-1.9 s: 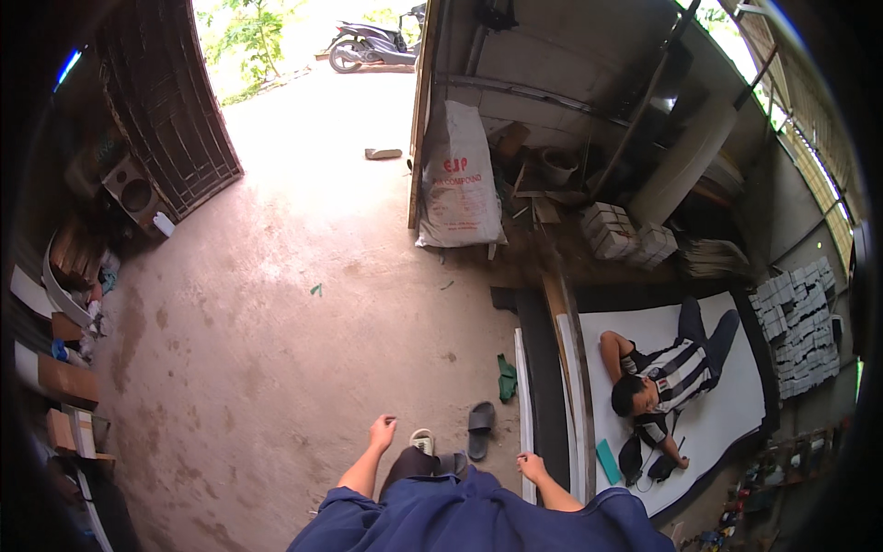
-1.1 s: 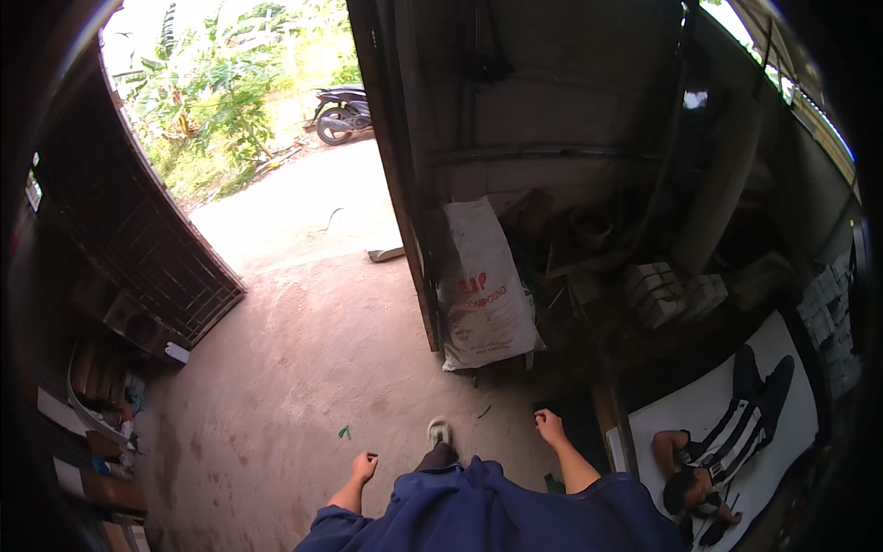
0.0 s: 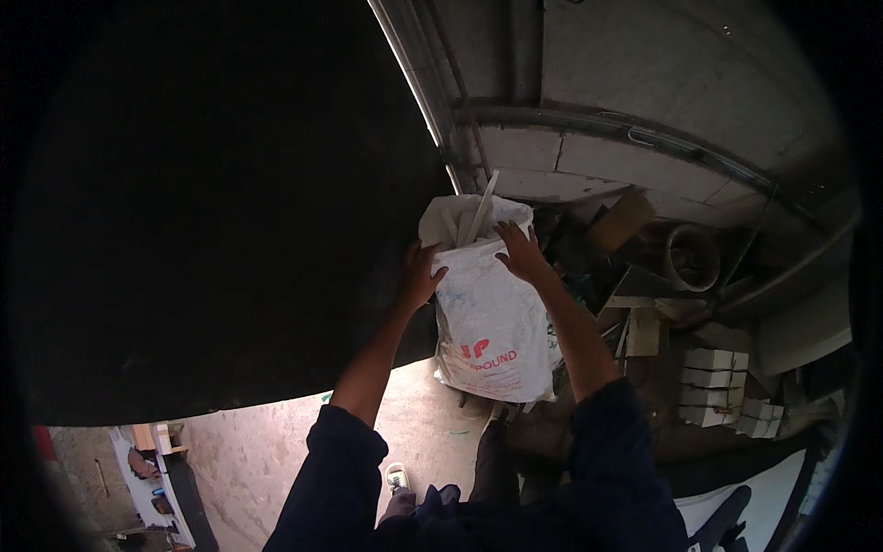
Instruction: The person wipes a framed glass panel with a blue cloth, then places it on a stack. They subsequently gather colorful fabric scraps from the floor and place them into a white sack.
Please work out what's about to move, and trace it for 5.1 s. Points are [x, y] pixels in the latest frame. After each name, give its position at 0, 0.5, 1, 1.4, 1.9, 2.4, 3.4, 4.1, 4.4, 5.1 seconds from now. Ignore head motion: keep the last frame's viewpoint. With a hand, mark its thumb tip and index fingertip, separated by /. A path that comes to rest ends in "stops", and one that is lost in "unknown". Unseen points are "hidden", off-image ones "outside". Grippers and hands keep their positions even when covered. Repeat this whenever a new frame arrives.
white woven sack with red lettering: [490, 304] [491, 317] [508, 418] outside outside outside outside outside stops
left hand: [443, 269]/[436, 244] [456, 306]/[449, 303] [441, 482]/[436, 479] outside outside outside unknown
right hand: [498, 257]/[497, 228] [527, 306]/[530, 301] [495, 541]/[499, 543] outside outside outside unknown

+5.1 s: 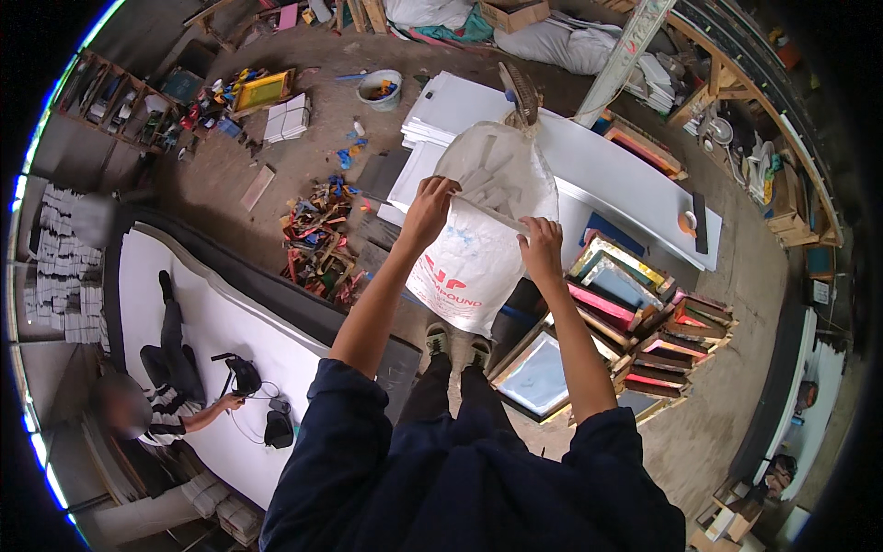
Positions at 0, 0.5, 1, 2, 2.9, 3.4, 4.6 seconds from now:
white woven sack with red lettering: [480, 235] [465, 230] [480, 208] stops
left hand: [451, 198]/[457, 185] [376, 299]/[365, 283] [341, 317]/[340, 313] [289, 242]/[289, 243] [255, 185]/[257, 186] [255, 104]/[258, 105] [278, 86]/[281, 88]
right hand: [521, 238]/[525, 219] [462, 288]/[456, 282] [453, 247]/[450, 246] [383, 126]/[383, 131] [388, 127]/[386, 130] [329, 149]/[329, 150] [232, 190]/[234, 192]

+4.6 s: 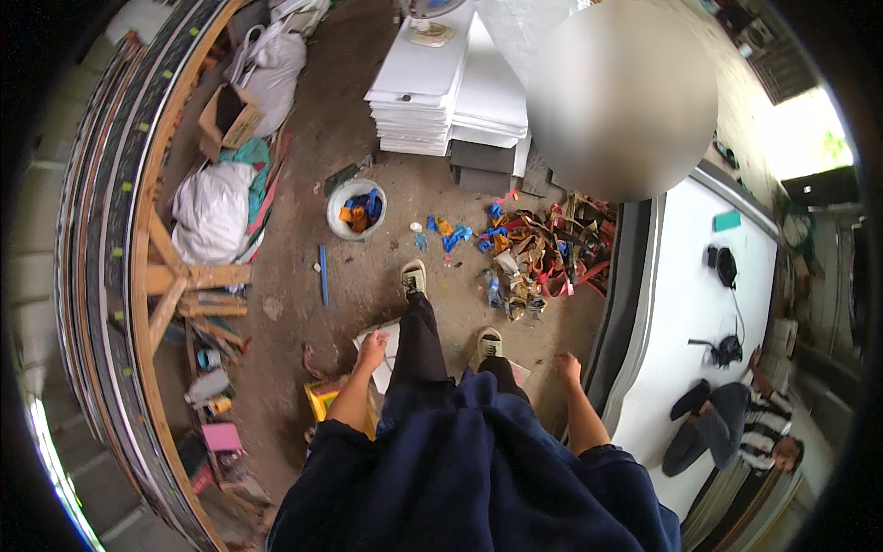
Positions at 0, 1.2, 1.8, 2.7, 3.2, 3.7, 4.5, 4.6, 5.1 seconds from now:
small white plastic bottle: [415, 228] [415, 228] [415, 229] [415, 207] stops
blue utility knife: hidden [370, 201] [370, 201] [370, 201] [370, 201] [370, 192] [390, 189] stops
left hand: [384, 339]/[385, 334] [394, 264]/[398, 258] [411, 235]/[414, 223] [378, 222]/[382, 215] [343, 217]/[345, 213] [337, 207]/[335, 205] [383, 183]/[387, 178] stops
right hand: [558, 356]/[558, 355] [473, 314]/[473, 311] [420, 236]/[420, 225] [386, 191]/[382, 186] [378, 183]/[372, 180] [384, 189]/[381, 183] [393, 202]/[398, 190] [395, 203]/[401, 191] [395, 195]/[410, 205]

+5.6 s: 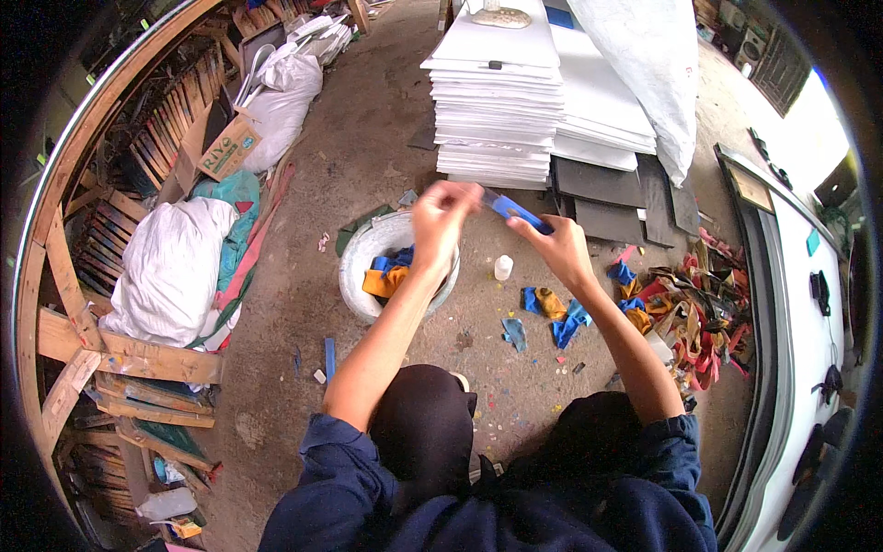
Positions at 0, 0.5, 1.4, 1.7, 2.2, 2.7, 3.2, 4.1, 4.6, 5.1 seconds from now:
blue utility knife: [516, 211] [519, 213] [531, 292] [523, 283] stops
tangled bunch of colorful fabric and tape scraps: [679, 331] [679, 331] [679, 331] [679, 331] [679, 331] [679, 331] [683, 326] [674, 350] [726, 358] [714, 336]
blue fabric scrap: hidden hidden hidden hidden [571, 324] [571, 324] [626, 312] [619, 337] [644, 293] [644, 312]
left hand: [476, 190]/[474, 192] [495, 201]/[496, 204] [505, 280]/[500, 262] [505, 278]/[500, 257] [567, 284]/[575, 257] [606, 334]/[628, 305] [616, 311]/[622, 306] [610, 334]/[621, 329] [632, 286]/[639, 279] [659, 295]/[654, 280]
right hand: [509, 223]/[535, 240] [520, 221]/[539, 236] [537, 310]/[535, 291] [536, 300]/[536, 283] [608, 363]/[620, 340] [639, 365]/[667, 335] [667, 360]/[675, 344] [622, 415]/[653, 381] [726, 390]/[738, 383] [707, 350]/[728, 339]

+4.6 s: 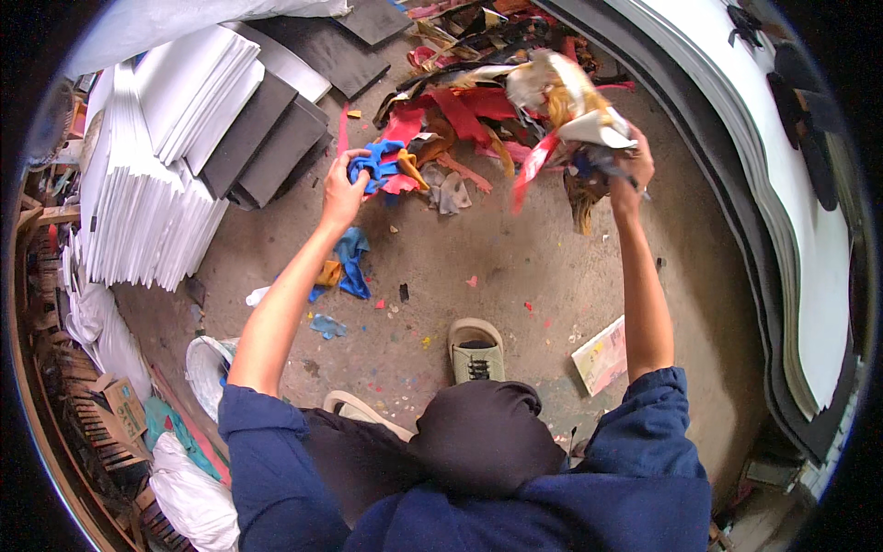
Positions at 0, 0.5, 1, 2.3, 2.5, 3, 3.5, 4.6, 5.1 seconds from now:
tangled bunch of colorful fabric and tape scraps: [559, 117] [521, 107] [503, 109] [502, 130] [516, 128] [567, 82] [604, 113] [500, 188] [490, 195]
blue fabric scrap: [374, 167] [402, 178] [419, 185] [489, 246] [513, 237] [564, 188] [588, 234] hidden hidden
left hand: [363, 171]/[363, 155] [401, 141]/[388, 129] [437, 122]/[395, 101] [471, 139]/[465, 130] [475, 129]/[489, 140] [454, 88]/[473, 87] [397, 101]/[410, 98] [461, 184]/[429, 145] [438, 194]/[414, 152]
right hand: [609, 142]/[618, 121] [538, 117]/[553, 82] [528, 125]/[530, 107] [482, 150]/[536, 130] [499, 147]/[544, 123] [585, 90]/[605, 72] [631, 148]/[652, 122] [554, 207]/[580, 171] [567, 202]/[580, 193]

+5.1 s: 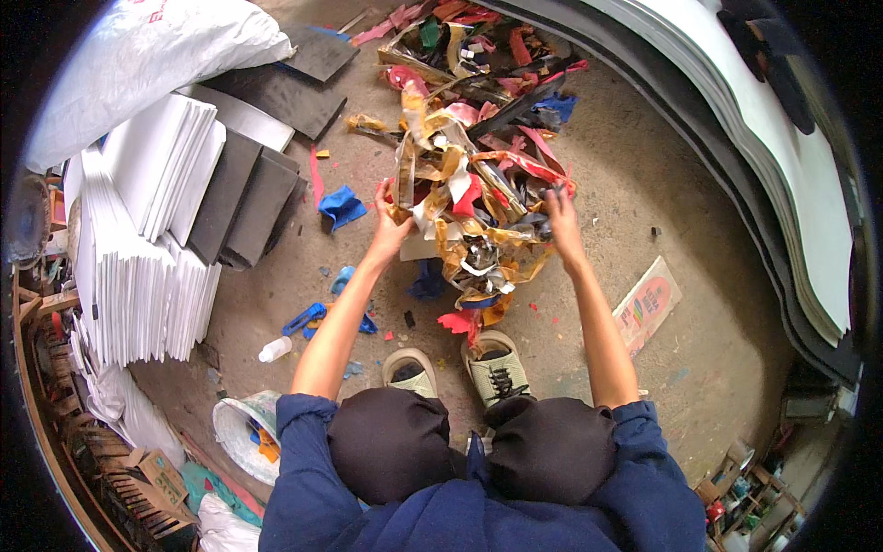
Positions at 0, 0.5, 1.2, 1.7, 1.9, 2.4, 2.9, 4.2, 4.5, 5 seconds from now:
small white plastic bottle: [276, 349] [276, 349] [276, 349] [276, 349] [276, 349] [276, 349] [276, 349] [261, 369] [240, 419] [199, 451]
tangled bunch of colorful fabric and tape scraps: [472, 207] [456, 211] [457, 222] [455, 218] [459, 210] [447, 218] stops
small black bottle cap: hidden hidden hidden [463, 159] [483, 153] [460, 169] [388, 191] [238, 363] [213, 418] [168, 439]
left hand: [421, 217]/[388, 180] [393, 223]/[353, 182] [397, 206]/[432, 180] [401, 205]/[423, 190] [418, 173]/[414, 167] [461, 175]/[448, 169] [383, 195]/[386, 189] [272, 365]/[254, 356] [241, 414]/[239, 394] [193, 446]/[201, 421]
right hand: [549, 195]/[561, 182] [580, 177]/[587, 168] [465, 175]/[455, 151] [469, 169]/[465, 143] [477, 157]/[492, 128] [470, 186]/[471, 155] [486, 163]/[478, 127] [250, 363]/[231, 365] [224, 418]/[203, 416] [173, 445]/[164, 430]

